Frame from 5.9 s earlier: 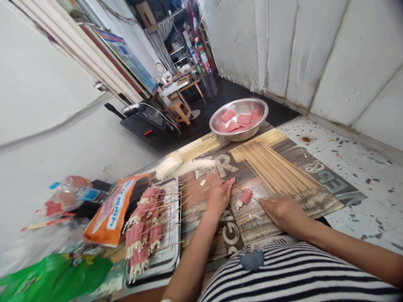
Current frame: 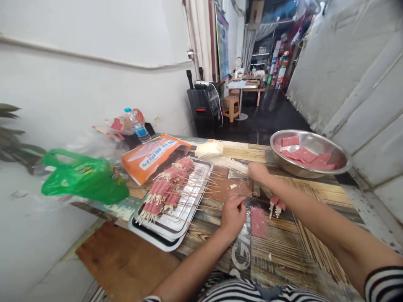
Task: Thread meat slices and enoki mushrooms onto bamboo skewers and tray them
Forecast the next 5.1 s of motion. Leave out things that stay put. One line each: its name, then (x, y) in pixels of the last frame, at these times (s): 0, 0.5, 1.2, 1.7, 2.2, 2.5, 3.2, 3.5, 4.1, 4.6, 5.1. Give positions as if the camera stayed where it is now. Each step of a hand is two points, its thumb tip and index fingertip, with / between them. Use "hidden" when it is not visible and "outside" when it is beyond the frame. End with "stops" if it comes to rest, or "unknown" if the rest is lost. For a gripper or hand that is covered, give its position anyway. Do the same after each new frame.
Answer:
small bunch of enoki mushrooms: (239, 167) (240, 167) (239, 163) (242, 137) (277, 180) (283, 203) (282, 191) (284, 200) hidden hidden (267, 227)
left hand: (242, 204)/(249, 200) (252, 183)/(252, 173) (252, 179)/(252, 177) (252, 178)/(252, 178) (274, 172)/(279, 171) (283, 186)/(281, 192) (276, 189)/(268, 198) (274, 189)/(273, 193) (269, 212)/(273, 212) (260, 225)/(264, 225) (260, 236)/(261, 226)
right hand: (250, 174)/(251, 170) (250, 170)/(253, 172) (251, 165)/(254, 168) (252, 148)/(257, 153) (274, 172)/(278, 180) (282, 178)/(287, 185) (272, 189)/(278, 193) (270, 190)/(278, 196) (268, 211)/(267, 214) (266, 226)/(257, 224) (265, 233)/(256, 227)

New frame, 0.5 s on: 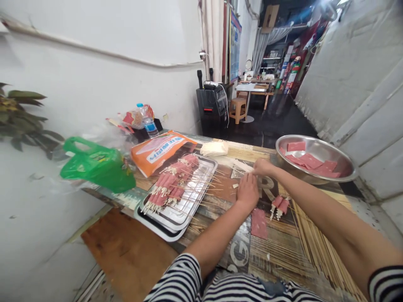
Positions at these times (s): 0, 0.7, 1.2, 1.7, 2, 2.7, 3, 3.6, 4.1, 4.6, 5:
small bunch of enoki mushrooms: (244, 167) (243, 162) (250, 136) (282, 179) (287, 200) (286, 190) (287, 199) hidden hidden (267, 225) (267, 225)
left hand: (255, 183)/(255, 174) (255, 180)/(255, 177) (255, 179)/(255, 179) (279, 173)/(283, 172) (287, 186)/(284, 193) (279, 190)/(271, 198) (277, 190)/(276, 194) (270, 211)/(274, 212) (260, 224)/(264, 224) (260, 235)/(261, 226) (260, 232)/(259, 226)
right hand: (253, 171)/(256, 173) (255, 165)/(257, 169) (258, 148)/(263, 154) (278, 173)/(282, 181) (286, 179)/(290, 187) (274, 190)/(280, 195) (273, 190)/(280, 197) (269, 211)/(268, 213) (266, 226)/(257, 223) (265, 232)/(256, 226) (261, 234)/(257, 227)

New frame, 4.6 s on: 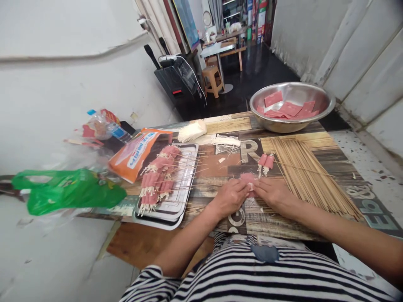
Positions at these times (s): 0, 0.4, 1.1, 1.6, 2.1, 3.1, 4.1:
left hand: (252, 196)/(252, 188) (252, 194)/(251, 188) (251, 187)/(255, 187) (250, 187)/(253, 186) (247, 185)/(252, 187) (250, 193)/(248, 188) (249, 186)/(247, 188)
right hand: (255, 192)/(248, 190) (253, 195)/(249, 190) (252, 187)/(248, 186) (253, 184)/(250, 187) (254, 194)/(247, 189) (246, 185)/(243, 186) (247, 184)/(245, 186)

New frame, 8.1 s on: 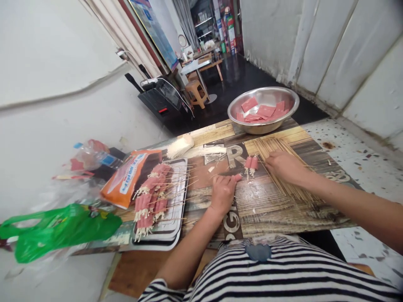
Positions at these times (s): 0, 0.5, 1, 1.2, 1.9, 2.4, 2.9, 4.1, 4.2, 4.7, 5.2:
pink meat roll with enoki: (254, 164) (256, 163) (255, 193) (255, 194) (254, 194) (252, 193) (244, 186) (247, 174) stops
pink meat roll with enoki: (248, 162) (250, 161) (248, 189) (249, 189) (248, 190) (247, 188) (240, 181) (242, 171) stops
pink meat slice: (236, 178) (236, 177) (236, 177) (236, 176) (235, 177) (235, 177) (235, 177) (238, 169) stops
bamboo skewer: (264, 163) (266, 165) (266, 197) (265, 198) (264, 200) (262, 198) (253, 190) (276, 183) stops
left hand: (237, 181)/(237, 183) (236, 179)/(236, 180) (235, 179)/(234, 182) (237, 177)/(235, 182) (238, 178)/(235, 184) (237, 177)/(235, 185) (234, 179)/(235, 184) (246, 178)/(241, 168) (247, 179)/(241, 167) (246, 179)/(241, 171) (246, 179)/(241, 167)
right hand: (266, 164)/(271, 169) (273, 167)/(272, 168) (274, 198)/(274, 204) (277, 202)/(275, 208) (276, 204)/(273, 209) (274, 205)/(270, 208) (265, 197)/(261, 200) (310, 156)/(315, 164) (310, 158)/(315, 165) (318, 160)/(318, 164) (319, 158)/(323, 164)

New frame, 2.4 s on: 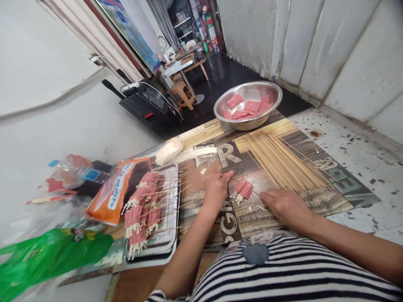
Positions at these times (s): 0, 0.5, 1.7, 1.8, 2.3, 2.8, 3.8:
pink meat roll with enoki: (246, 190) (238, 184) (239, 171) stops
pink meat roll with enoki: (241, 185) (233, 180) (235, 169) stops
pink meat slice: (229, 175) (228, 176) (230, 167) stops
bamboo skewer: (257, 194) (247, 186) (269, 177) (269, 178) (269, 175) stops
left hand: (230, 176)/(229, 184) (227, 178)/(229, 183) (240, 175)/(233, 166) (240, 176)/(233, 165) (239, 177)/(233, 170) (240, 177)/(233, 165) (239, 177)/(236, 167)
right hand: (269, 200)/(265, 203) (259, 192)/(256, 195) (298, 146)/(304, 154) (299, 148)/(304, 155) (306, 149)/(307, 153) (306, 147)/(312, 153) unknown

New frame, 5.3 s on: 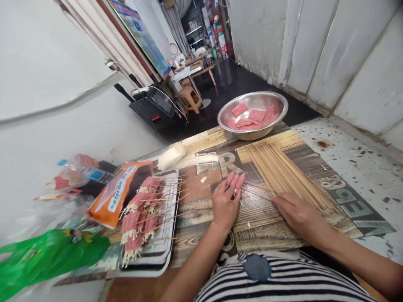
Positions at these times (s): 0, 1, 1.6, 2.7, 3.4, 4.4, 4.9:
pink meat roll with enoki: (240, 182) (239, 180) (239, 181) (132, 208) (133, 179) hidden hidden
pink meat roll with enoki: (234, 180) (234, 179) (234, 179) (125, 210) (128, 181) hidden hidden
pink meat slice: (230, 178) (229, 177) (229, 177) (118, 213) (122, 183) hidden hidden
bamboo skewer: (261, 189) (252, 183) (248, 182) (145, 206) (146, 177) hidden hidden
bamboo skewer: (259, 195) (251, 190) (246, 187) (154, 207) (151, 178) hidden hidden
left hand: (239, 189)/(240, 180) (238, 187)/(238, 177) (238, 187)/(240, 176) (222, 209)/(223, 210) (219, 212)/(220, 215) (208, 218)/(213, 208) unknown
right hand: (278, 205)/(271, 203) (265, 194)/(260, 195) (255, 188)/(252, 194) (139, 221)/(156, 217) (150, 178)/(155, 181) (255, 109)/(255, 112) (257, 125)/(256, 122)

